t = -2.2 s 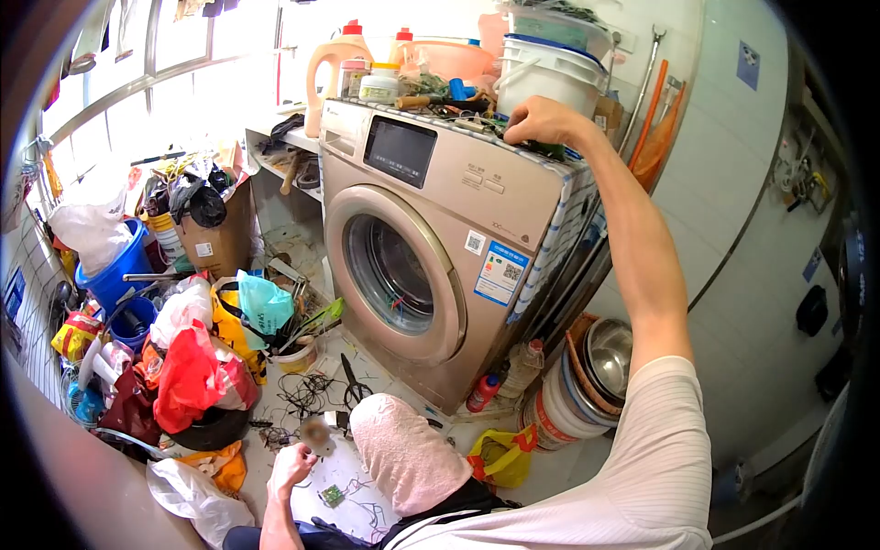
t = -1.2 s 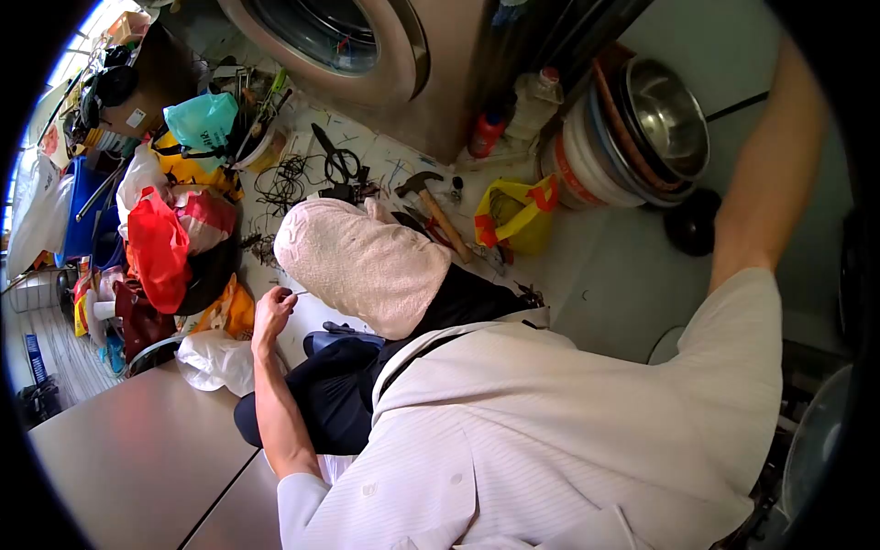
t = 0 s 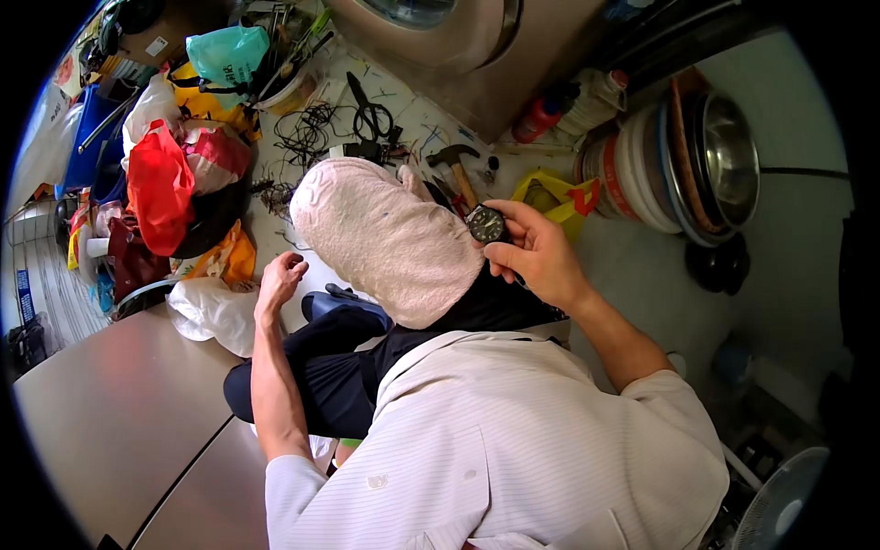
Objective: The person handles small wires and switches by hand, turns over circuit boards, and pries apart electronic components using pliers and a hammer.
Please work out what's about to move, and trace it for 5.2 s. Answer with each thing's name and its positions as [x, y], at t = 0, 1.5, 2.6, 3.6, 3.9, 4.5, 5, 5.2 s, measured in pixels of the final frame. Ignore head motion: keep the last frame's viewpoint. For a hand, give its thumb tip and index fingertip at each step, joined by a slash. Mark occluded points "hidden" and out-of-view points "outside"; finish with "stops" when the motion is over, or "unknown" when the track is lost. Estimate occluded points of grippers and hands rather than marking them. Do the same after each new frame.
black wristwatch: [485, 223] [544, 179] hidden hidden hidden hidden hidden hidden
stubby black-handled screwdriver: [492, 166] [492, 166] [492, 166] [492, 166] [492, 166] [492, 162] [488, 161] [453, 139]
right hand: [491, 250]/[482, 208] [538, 217]/[541, 180] unknown

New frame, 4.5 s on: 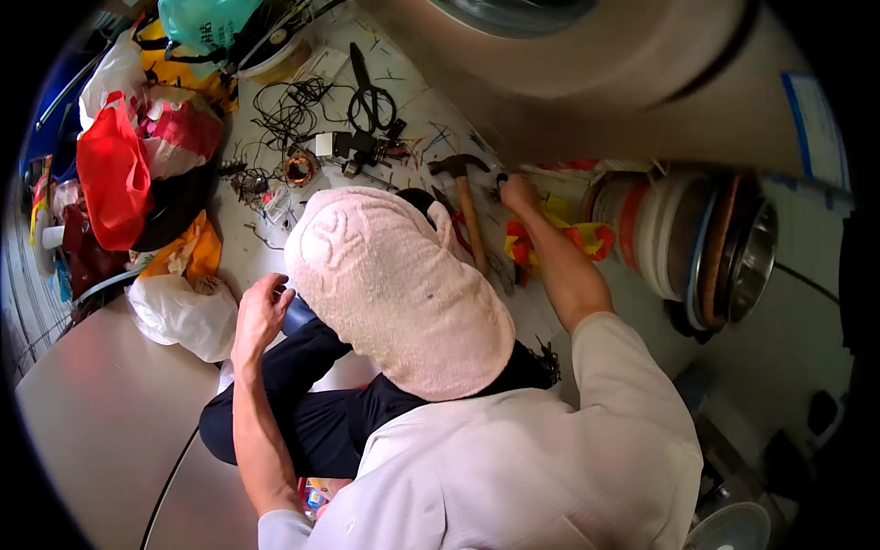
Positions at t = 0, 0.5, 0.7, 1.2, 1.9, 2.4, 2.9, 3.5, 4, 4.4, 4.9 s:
stubby black-handled screwdriver: [502, 181] [500, 183] [485, 181] [301, 251] [291, 292] [746, 549] hidden hidden hidden hidden hidden
left hand: [290, 291]/[284, 281] [288, 284]/[284, 272] [293, 271]/[289, 259] [255, 294]/[268, 285] [272, 340]/[298, 356] [259, 282]/[276, 289] [287, 265]/[291, 270] [287, 270]/[289, 269] [287, 293]/[286, 286] [300, 295]/[301, 290] [319, 266]/[316, 255]
right hand: [502, 185]/[508, 186] [499, 182]/[502, 180] [491, 183]/[486, 171] [311, 256]/[303, 214] [290, 288]/[282, 260] unknown

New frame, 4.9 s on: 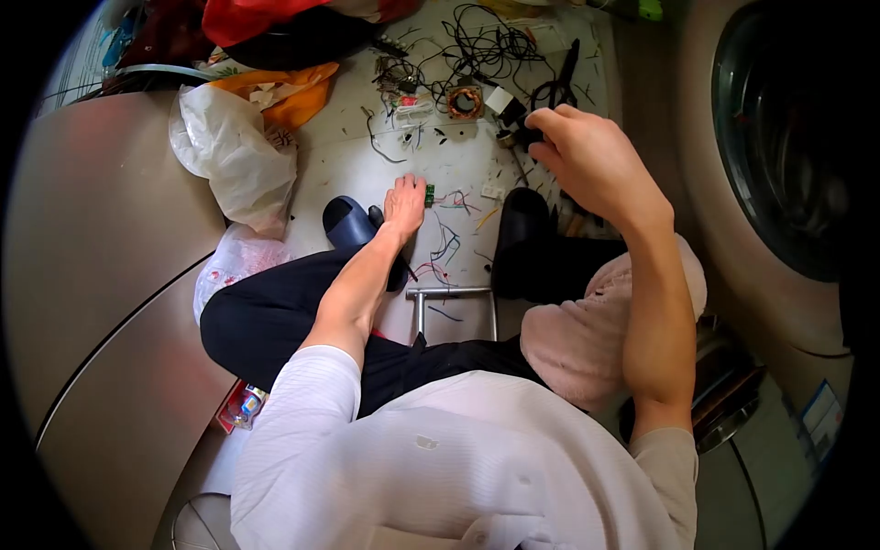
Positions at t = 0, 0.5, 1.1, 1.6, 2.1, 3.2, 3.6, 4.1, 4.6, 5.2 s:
small green circuit board with yellow transformer: [426, 195] [442, 160] [414, 154] [382, 163] [391, 172] [401, 203] [402, 208] [398, 207] stops
left hand: [416, 200]/[420, 187] [446, 180]/[436, 153] [407, 190]/[395, 133] [377, 184]/[382, 143] [389, 190]/[394, 150] [384, 194]/[404, 174] [381, 204]/[403, 185] [374, 201]/[398, 183] [374, 206]/[394, 180] [378, 213]/[392, 175]
right hand: [541, 146]/[543, 131] [508, 156]/[508, 132] [435, 150]/[420, 142] [398, 152]/[387, 158] [409, 163]/[396, 166] [412, 184]/[405, 186] [407, 186]/[401, 188] [404, 183]/[394, 187] stops

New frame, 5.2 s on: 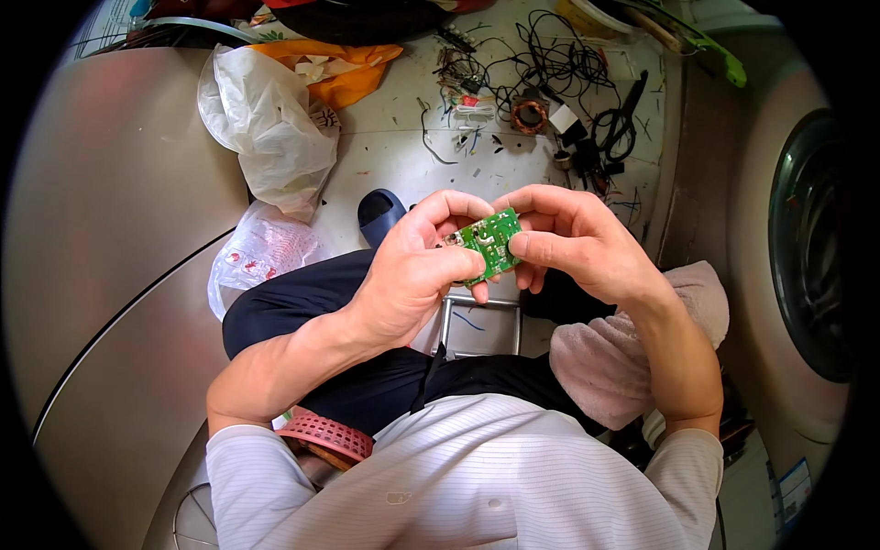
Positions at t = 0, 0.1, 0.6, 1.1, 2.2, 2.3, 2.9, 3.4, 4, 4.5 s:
small green circuit board with yellow transformer: [485, 247] [485, 247] [485, 245] [488, 243] [497, 227] [498, 226] [500, 215] [504, 210] [511, 213] [515, 218]
left hand: [480, 263]/[494, 216] [480, 263]/[493, 217] [480, 261]/[493, 215] [485, 254]/[498, 214] [453, 222]/[496, 199] [454, 219]/[496, 198] [456, 208]/[493, 192] [459, 195]/[495, 187] [468, 199]/[501, 194] [474, 206]/[504, 194]
right hand: [516, 240]/[492, 227] [515, 239]/[492, 226] [514, 240]/[494, 227] [515, 236]/[496, 223] [528, 220]/[507, 217] [527, 219]/[503, 213] [531, 212]/[506, 199] [542, 207]/[506, 193] [551, 203]/[514, 197] [551, 207]/[517, 199]

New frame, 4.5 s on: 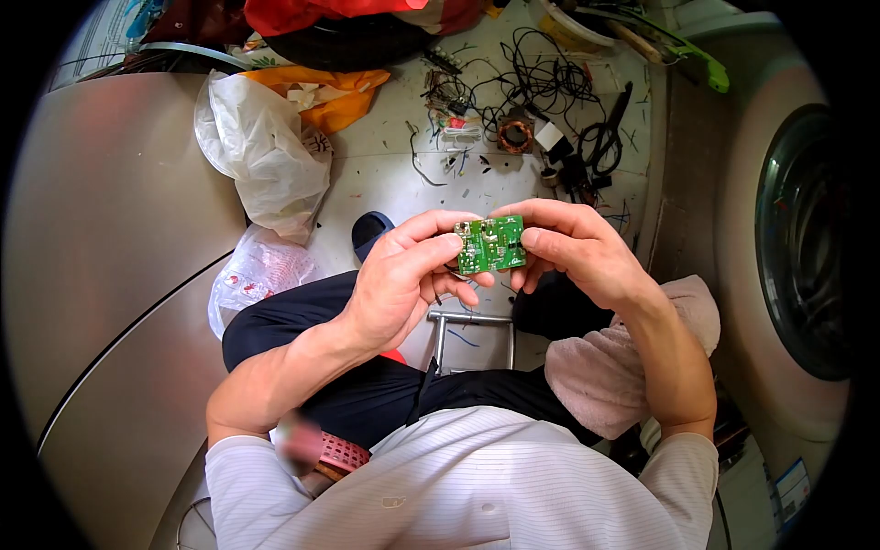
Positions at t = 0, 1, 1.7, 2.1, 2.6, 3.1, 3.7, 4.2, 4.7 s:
small green circuit board with yellow transformer: [491, 245] [502, 257] [508, 259] [509, 260] [509, 258] [497, 269] [498, 266] [483, 253] [474, 251]
left hand: [451, 236]/[481, 222] [476, 269]/[499, 238] [479, 270]/[504, 240] [481, 268]/[503, 240] [481, 271]/[502, 237] [488, 260]/[495, 246] [484, 247]/[499, 243] [465, 210]/[485, 221] [452, 187]/[485, 210]
right hand: [525, 233]/[493, 226] [518, 254]/[505, 251] [531, 225]/[510, 249] [531, 226]/[510, 251] [534, 228]/[509, 245] [517, 242]/[499, 256] [527, 234]/[507, 260] [519, 247]/[499, 259] [501, 271]/[488, 266]

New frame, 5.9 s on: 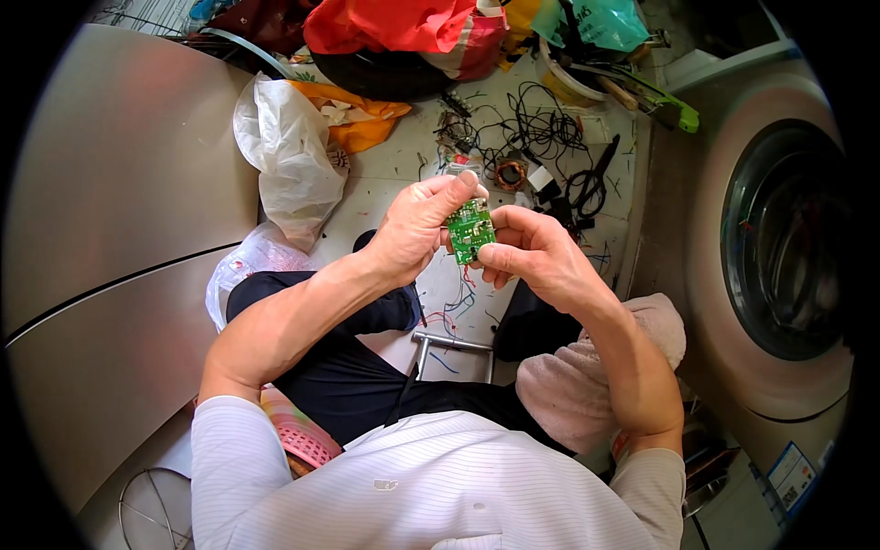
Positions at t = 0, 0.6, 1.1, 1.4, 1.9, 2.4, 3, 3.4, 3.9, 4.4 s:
small green circuit board with yellow transformer: [470, 230] [483, 206] [492, 207] [490, 200] [486, 198] [487, 193] [484, 200] [493, 199] [490, 193] [493, 205]
left hand: [459, 173]/[482, 198] [457, 178]/[488, 192] [468, 204]/[491, 186] [476, 220]/[489, 179] [476, 224]/[490, 180] [427, 160]/[457, 175] [439, 176]/[459, 193] [452, 192]/[474, 194] [444, 190]/[459, 193] [448, 186]/[457, 197]
right hand: [481, 250]/[476, 238] [506, 224]/[513, 201] [506, 220]/[514, 190] [507, 222]/[513, 185] [505, 214]/[510, 187] [505, 218]/[512, 191] [500, 218]/[505, 193] [506, 214]/[510, 190] [516, 207]/[518, 178] [535, 182]/[523, 175]

